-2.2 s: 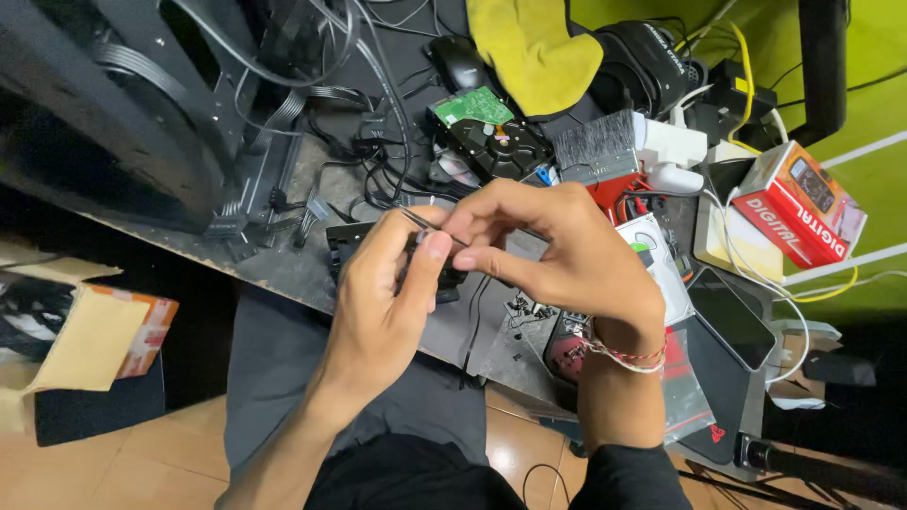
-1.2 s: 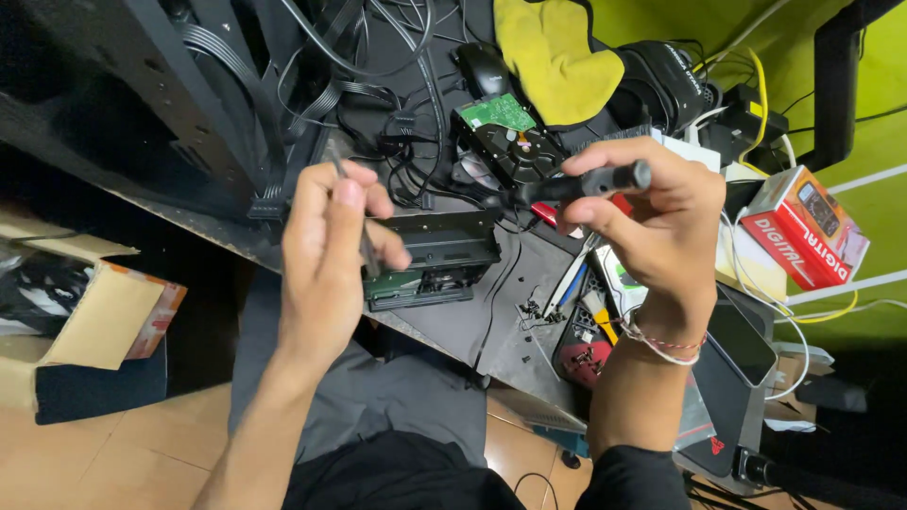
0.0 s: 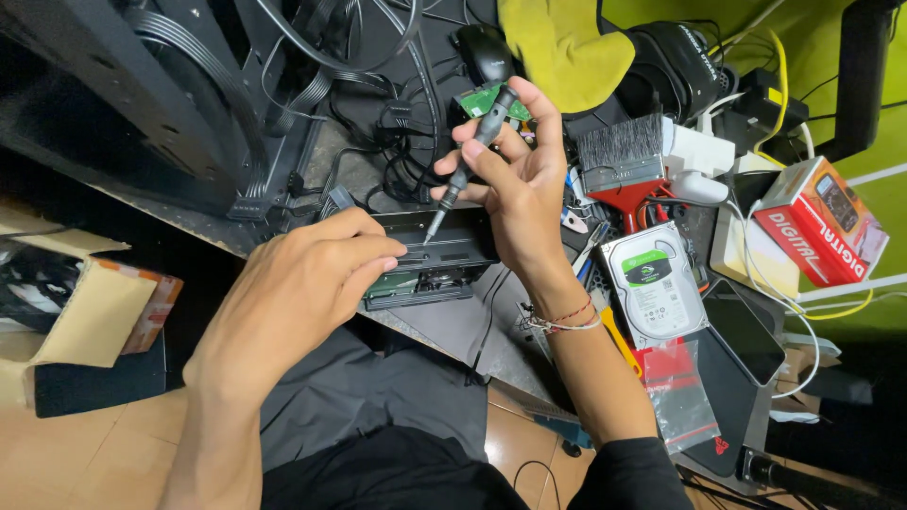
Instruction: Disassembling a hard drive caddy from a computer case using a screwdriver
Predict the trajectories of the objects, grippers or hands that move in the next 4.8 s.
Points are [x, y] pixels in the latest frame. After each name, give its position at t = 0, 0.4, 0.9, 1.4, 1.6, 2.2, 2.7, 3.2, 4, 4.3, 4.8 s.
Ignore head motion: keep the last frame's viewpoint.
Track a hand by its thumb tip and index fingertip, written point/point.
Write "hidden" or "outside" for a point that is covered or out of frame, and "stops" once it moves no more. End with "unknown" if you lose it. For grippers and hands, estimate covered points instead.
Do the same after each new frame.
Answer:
gray and black precision screwdriver: [472, 157] [471, 159] [466, 170] [458, 193] [467, 185] [466, 184] [468, 175] [472, 170] [465, 167] [468, 168] [472, 174]
left hand: [384, 265]/[395, 258] [386, 262]/[396, 259] [385, 260]/[399, 258] [388, 267]/[404, 257] [387, 264]/[405, 256] [380, 261]/[396, 252] [386, 255]/[403, 250] [385, 254]/[402, 243] [389, 258]/[402, 240] [387, 257]/[401, 242] [390, 255]/[397, 248]
right hand: [467, 144]/[510, 87] [460, 159]/[506, 93] [449, 179]/[497, 117] [453, 221]/[477, 161] [463, 210]/[493, 149] [446, 218]/[493, 139] [455, 205]/[497, 137] [465, 194]/[510, 130] [462, 191]/[502, 116] [458, 189]/[505, 118] [472, 200]/[515, 133]

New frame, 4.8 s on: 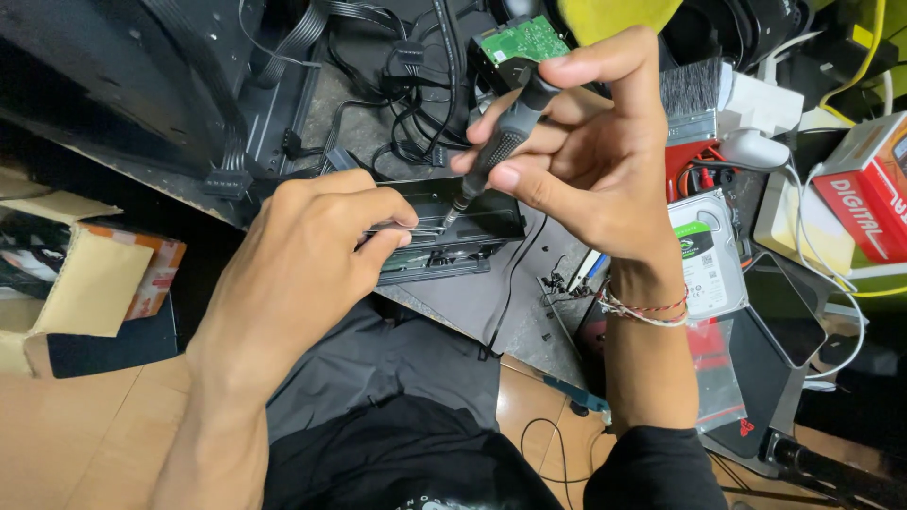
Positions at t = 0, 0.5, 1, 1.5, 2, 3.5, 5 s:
gray and black precision screwdriver: [500, 144] [507, 137] [511, 136] [505, 132] [496, 140] [486, 130] [513, 113]
left hand: [398, 236]/[405, 229] [406, 230]/[410, 225] [411, 235]/[419, 220] [411, 234]/[421, 217] [412, 231]/[413, 226] [407, 233]/[416, 223] [409, 226]/[412, 215]
right hand: [499, 177]/[560, 89] [507, 155]/[572, 76] [502, 159]/[571, 68] [490, 162]/[563, 68] [485, 165]/[555, 82] [497, 149]/[530, 55] [523, 121]/[581, 44]

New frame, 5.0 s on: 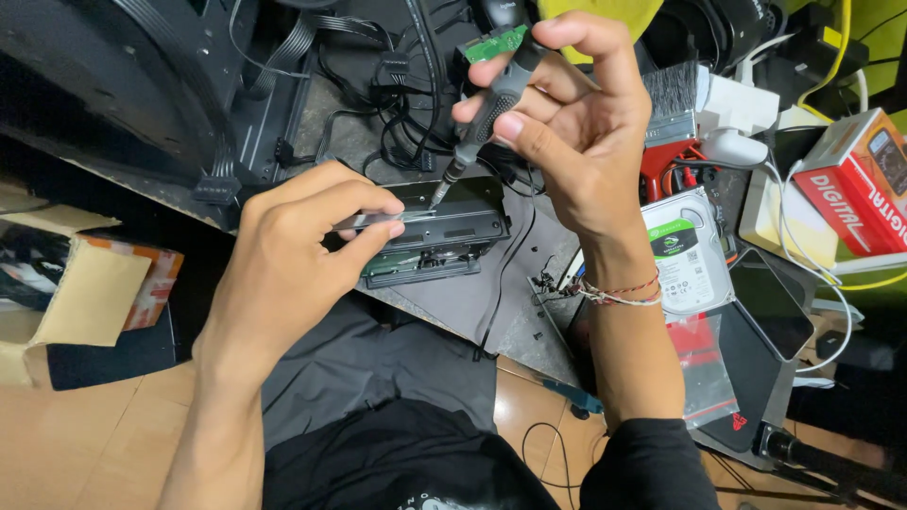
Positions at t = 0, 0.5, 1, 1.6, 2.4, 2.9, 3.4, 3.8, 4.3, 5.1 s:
gray and black precision screwdriver: [488, 115] [545, 85] [699, 83] [741, 280] [708, 277] [699, 269] [578, 277] [614, 344] [641, 345] [606, 358]
metal tweezers: [378, 218] [381, 205] [448, 207] [594, 286] [564, 269] [568, 247] [571, 226] stops
left hand: [394, 224]/[397, 214] [398, 210]/[408, 187] [491, 209]/[488, 188] [641, 305]/[640, 260] [590, 278]/[592, 239] [558, 247]/[602, 218] [590, 292]/[574, 286] [545, 313]/[545, 299] [536, 272]/[555, 256] [572, 297]/[571, 280]
right hand: [498, 121]/[547, 49] [565, 76]/[655, 13] [750, 67]/[872, 21] [767, 283]/[843, 276] [715, 276]/[739, 270] [717, 276]/[741, 276] [553, 328]/[582, 309] [619, 353]/[621, 337] [645, 359]/[649, 344] [598, 357]/[613, 342]

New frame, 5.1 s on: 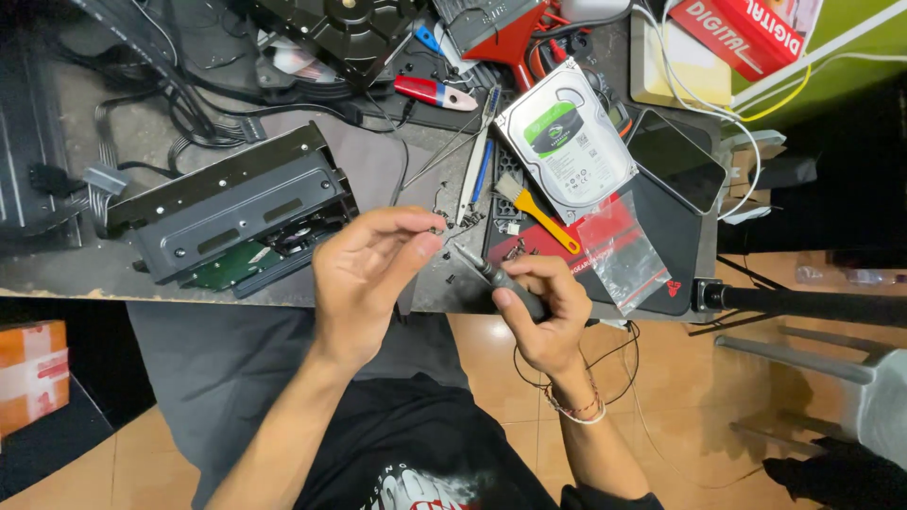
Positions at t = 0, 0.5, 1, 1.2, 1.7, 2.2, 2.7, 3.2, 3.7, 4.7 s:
gray and black precision screwdriver: [507, 285] [487, 287] [461, 295] [461, 300] [459, 293] [407, 121] [130, 53] [80, 92] [85, 102] [81, 117]
small screw: [435, 229] [410, 256] [386, 268] [385, 275] [379, 259] [254, 186] [175, 233] [133, 256] [133, 254] [141, 259]
left hand: [433, 239]/[428, 221] [406, 264]/[401, 248] [386, 278]/[375, 269] [384, 283]/[374, 275] [388, 310]/[373, 247] [99, 247]/[79, 227] [99, 232]/[81, 218] [99, 233]/[96, 228] [81, 270]/[133, 204] [90, 264]/[163, 220]
right hand: [499, 287]/[510, 265] [481, 295]/[492, 266] [459, 301]/[465, 282] [461, 307]/[469, 290] [460, 301]/[479, 267] [379, 131]/[408, 76] [106, 61]/outside [57, 107]/outside [79, 135]/outside [98, 161]/outside

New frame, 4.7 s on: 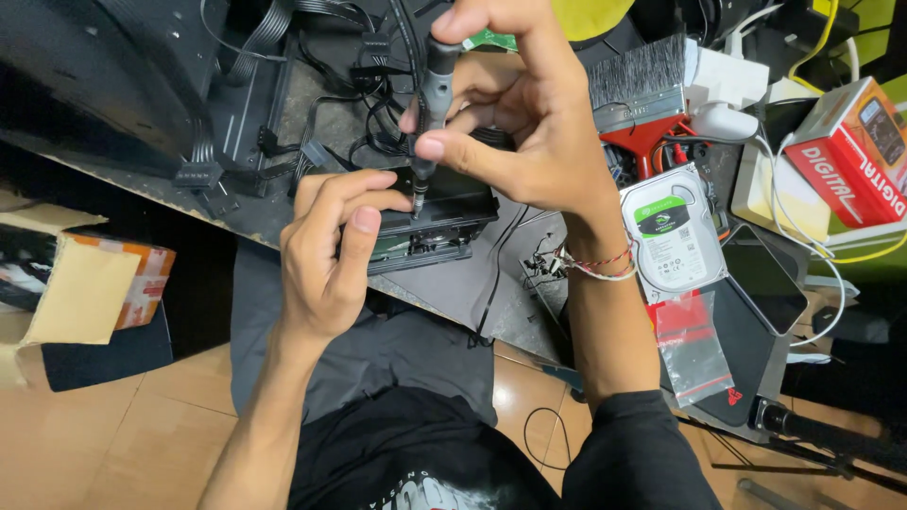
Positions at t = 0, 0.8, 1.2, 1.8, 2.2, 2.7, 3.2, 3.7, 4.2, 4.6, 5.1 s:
gray and black precision screwdriver: [432, 116] [438, 130] [443, 124] [435, 134] [447, 129] [438, 136] [436, 146] [435, 138] [443, 142] [439, 154] [441, 157]
left hand: [367, 211]/[396, 196] [374, 210]/[392, 184] [376, 212]/[394, 184] [374, 212]/[367, 166] [374, 212]/[367, 165] [374, 213]/[369, 168] stops
right hand: [415, 145]/[455, 36] [417, 179]/[463, 71] [419, 158]/[473, 67] [419, 177]/[464, 81] [419, 174]/[483, 79] [436, 166]/[470, 87] [440, 174]/[470, 98] [427, 185]/[466, 89] [439, 168]/[470, 99] [430, 206]/[476, 108] [415, 218]/[466, 115]

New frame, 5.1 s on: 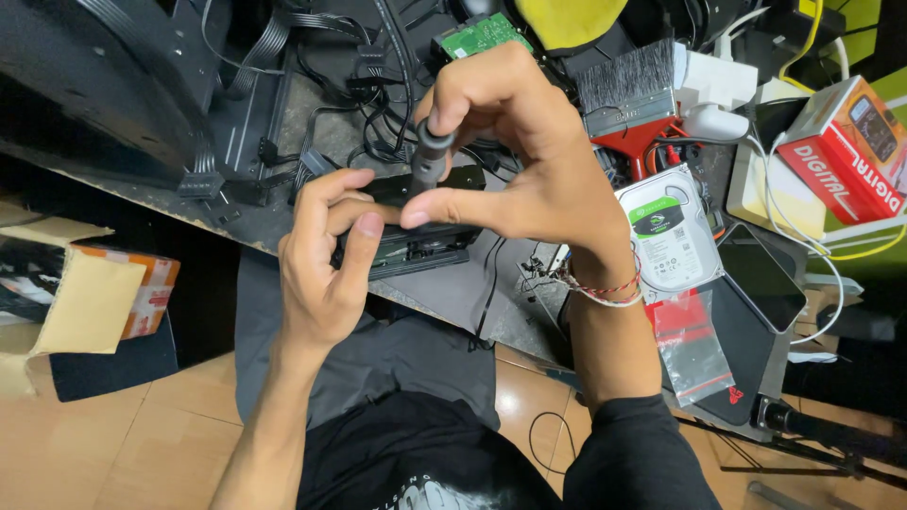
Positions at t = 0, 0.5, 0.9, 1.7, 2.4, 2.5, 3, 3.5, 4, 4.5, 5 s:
gray and black precision screwdriver: [428, 162] [430, 159] [430, 159] [426, 150] [418, 173] [416, 171] [425, 162] [433, 160] [448, 139] [441, 146] [431, 152]
right hand: [405, 221]/[450, 122] [402, 208]/[451, 122] [411, 198]/[458, 121] [415, 193]/[451, 110] [414, 205]/[446, 143] [416, 201]/[439, 148] [408, 197]/[458, 123] [402, 204]/[464, 125] [439, 159]/[492, 80] [430, 171]/[477, 93] [421, 180]/[466, 104]

